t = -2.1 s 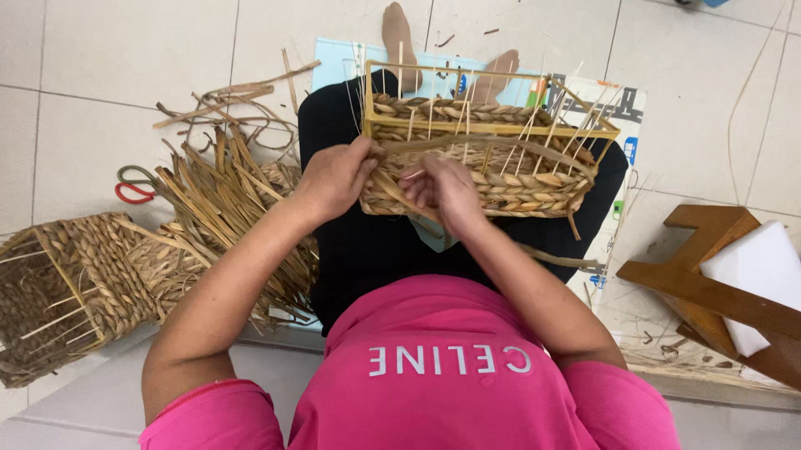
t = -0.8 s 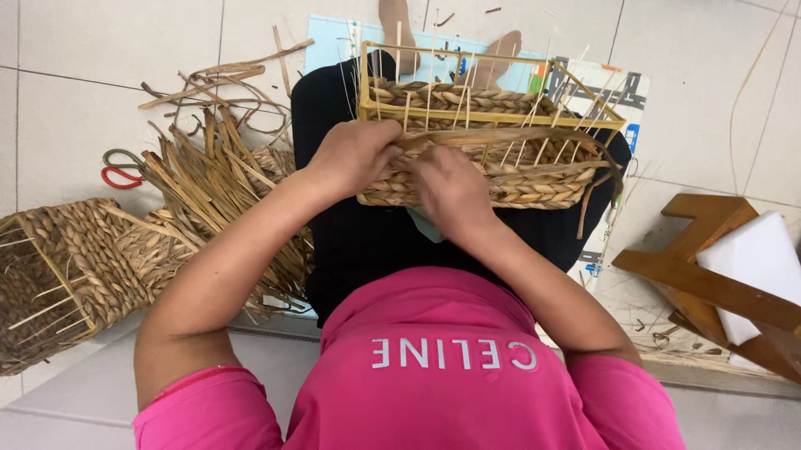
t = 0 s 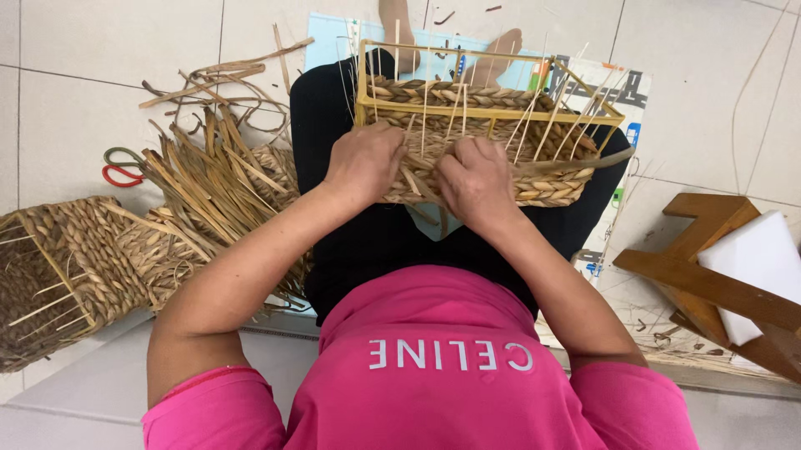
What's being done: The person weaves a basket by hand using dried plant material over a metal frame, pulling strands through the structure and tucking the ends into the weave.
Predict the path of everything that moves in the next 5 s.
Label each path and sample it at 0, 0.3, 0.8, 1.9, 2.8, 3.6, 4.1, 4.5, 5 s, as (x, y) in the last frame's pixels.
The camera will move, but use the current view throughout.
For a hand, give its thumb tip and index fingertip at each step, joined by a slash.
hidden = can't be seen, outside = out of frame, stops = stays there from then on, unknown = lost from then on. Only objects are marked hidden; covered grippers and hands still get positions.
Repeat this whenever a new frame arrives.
partly woven basket with gold metal frame: (482, 138) (480, 135) (478, 137) (470, 131) (463, 126) (463, 126) (463, 126) (467, 130) (470, 128)
long dried plant strand: hidden hidden hidden hidden hidden (189, 214) (394, 185) (517, 169) (522, 181)
left hand: (403, 149)/(395, 148) (409, 154)/(413, 148) (417, 164)/(413, 159) (411, 154)/(406, 153) (213, 160)/(214, 156) (181, 185)/(182, 188) (362, 179)/(361, 172) (375, 162)/(374, 156) (405, 151)/(402, 129)
right hand: (438, 172)/(440, 163) (420, 204)/(433, 171) (455, 156)/(460, 143) (428, 160)/(429, 147) (649, 159)/(650, 152) (561, 158)/(563, 158) (480, 189)/(462, 187) (532, 227)/(515, 213) (450, 175)/(452, 166)

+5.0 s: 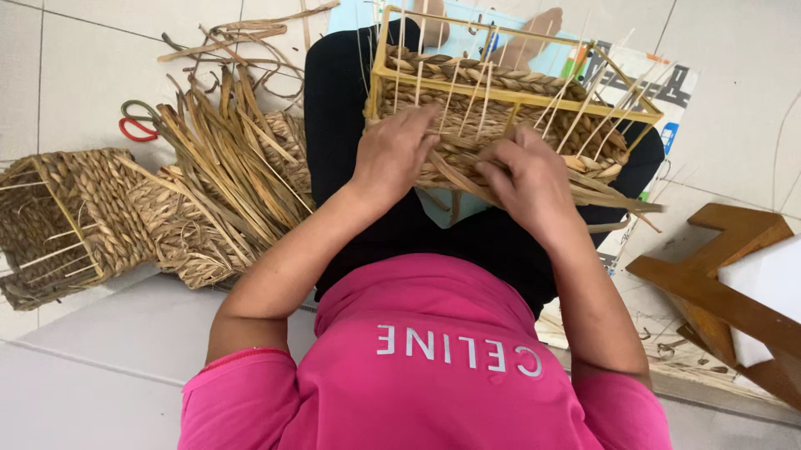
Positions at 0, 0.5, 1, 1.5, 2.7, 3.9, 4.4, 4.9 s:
partly woven basket with gold metal frame: (503, 120) (505, 123) (504, 125) (500, 128) (496, 126) (490, 125) stops
long dried plant strand: (557, 183) (555, 180) (551, 182) (549, 173) (615, 182) hidden hidden hidden
left hand: (438, 137)/(437, 114) (441, 144)/(440, 144) (448, 156)/(462, 136) (452, 148)/(447, 139) (475, 162)/(479, 146) (479, 143)/(467, 148) (483, 139)/(485, 137) (495, 155)/(488, 154)
right hand: (482, 168)/(484, 159) (446, 147)/(458, 143) (504, 178)/(508, 175) (471, 143)/(474, 140) (529, 158)/(529, 144) (520, 161)/(528, 153) (599, 191)/(609, 194) (549, 162)/(565, 162)

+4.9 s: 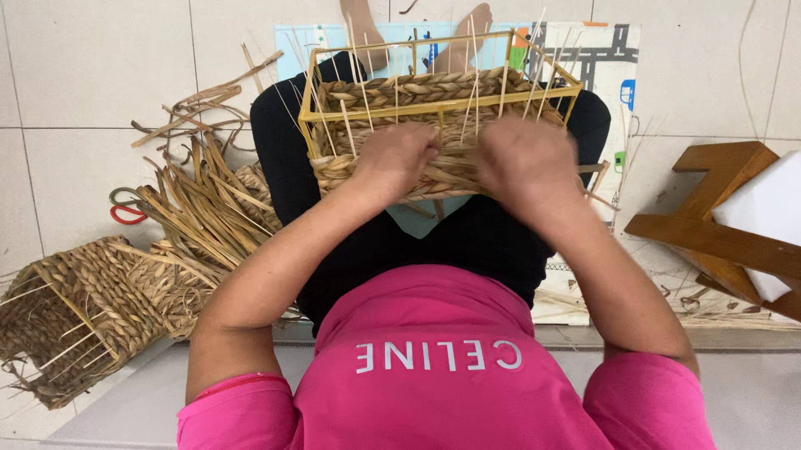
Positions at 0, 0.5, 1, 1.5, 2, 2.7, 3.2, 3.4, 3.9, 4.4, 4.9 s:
partly woven basket with gold metal frame: (436, 124) (433, 124) (431, 123) (432, 126) (431, 124) (429, 127) (434, 120) (417, 122) stops
left hand: (437, 153)/(431, 154) (434, 151)/(428, 148) (426, 143)/(431, 136) (427, 146)/(424, 149) (429, 149)/(432, 122) (427, 149)/(420, 144) (437, 141)/(433, 138) (417, 140)/(414, 134) (428, 134)/(436, 128) (437, 142)/(434, 139) (434, 139)/(430, 127)
right hand: (480, 148)/(493, 144) (479, 132)/(479, 121) (446, 145)/(449, 140) (444, 128)/(448, 124) (463, 167)/(465, 159) (501, 133)/(510, 130) (593, 122)/(581, 117) (588, 130)/(568, 126) (534, 178)/(530, 199) (472, 150)/(469, 140) (445, 166)/(449, 165)

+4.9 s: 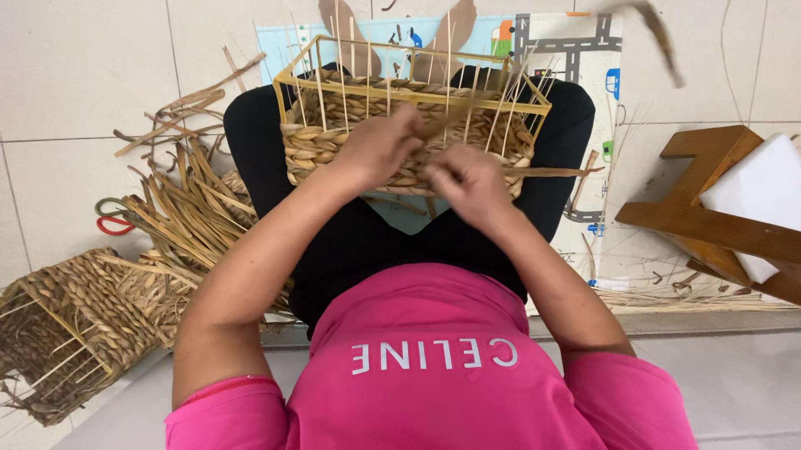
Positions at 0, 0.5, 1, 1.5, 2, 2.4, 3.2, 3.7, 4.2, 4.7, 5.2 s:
left hand: (421, 140)/(417, 128) (431, 134)/(423, 137) (429, 140)/(421, 136) (435, 147)/(443, 136) (439, 151)/(438, 146) (433, 146)/(438, 136) (446, 140)/(439, 142) (456, 157)/(462, 146) (448, 156)/(449, 149) (457, 146)/(454, 149) (469, 167)/(480, 151)
right hand: (433, 166)/(436, 165) (536, 165)/(542, 164) (481, 176)/(485, 172) (470, 192)/(484, 174) (522, 145)/(499, 135) (449, 163)/(453, 154) (482, 159)/(488, 148) (489, 156)/(499, 154) (478, 134)/(471, 141) (503, 164)/(507, 152) (502, 181)/(513, 179)

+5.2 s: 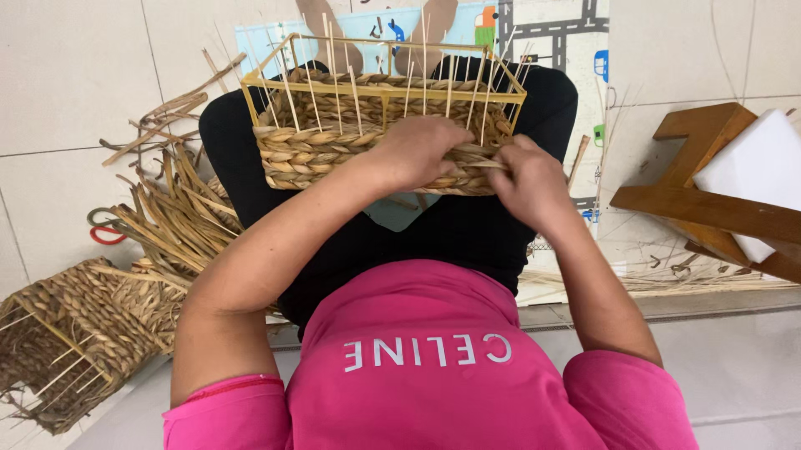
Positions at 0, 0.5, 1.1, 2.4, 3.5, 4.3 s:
left hand: (453, 160)/(464, 143) (453, 144)/(449, 141) (457, 142)/(459, 139) (481, 138)/(479, 129) (501, 145)/(496, 135) (489, 135)/(488, 131)
right hand: (486, 173)/(498, 170) (467, 141)/(462, 129) (503, 149)/(511, 130) (524, 145)/(497, 153) (529, 133)/(531, 122) (513, 119)/(509, 113)

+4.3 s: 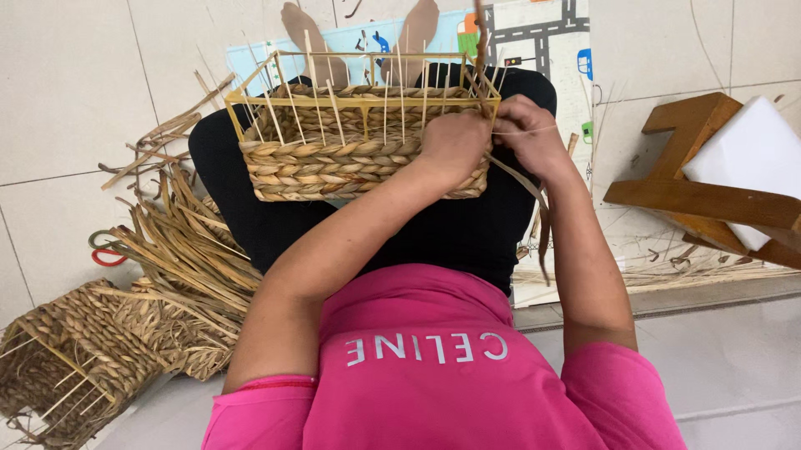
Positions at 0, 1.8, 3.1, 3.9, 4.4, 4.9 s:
orange-tan dried plant strands: hidden hidden (194, 257) (312, 212) (519, 162) (517, 135)
left hand: (474, 139)/(473, 136) (201, 256)/(194, 260) (196, 258)/(192, 257) (284, 207)/(284, 203) (348, 170)/(344, 168) (484, 139)/(480, 134)
right hand: (497, 122)/(492, 117) (644, 125)/(632, 115) (370, 201)/(367, 199) (372, 223)/(367, 216) (664, 157)/(664, 146) (533, 146)/(533, 135)

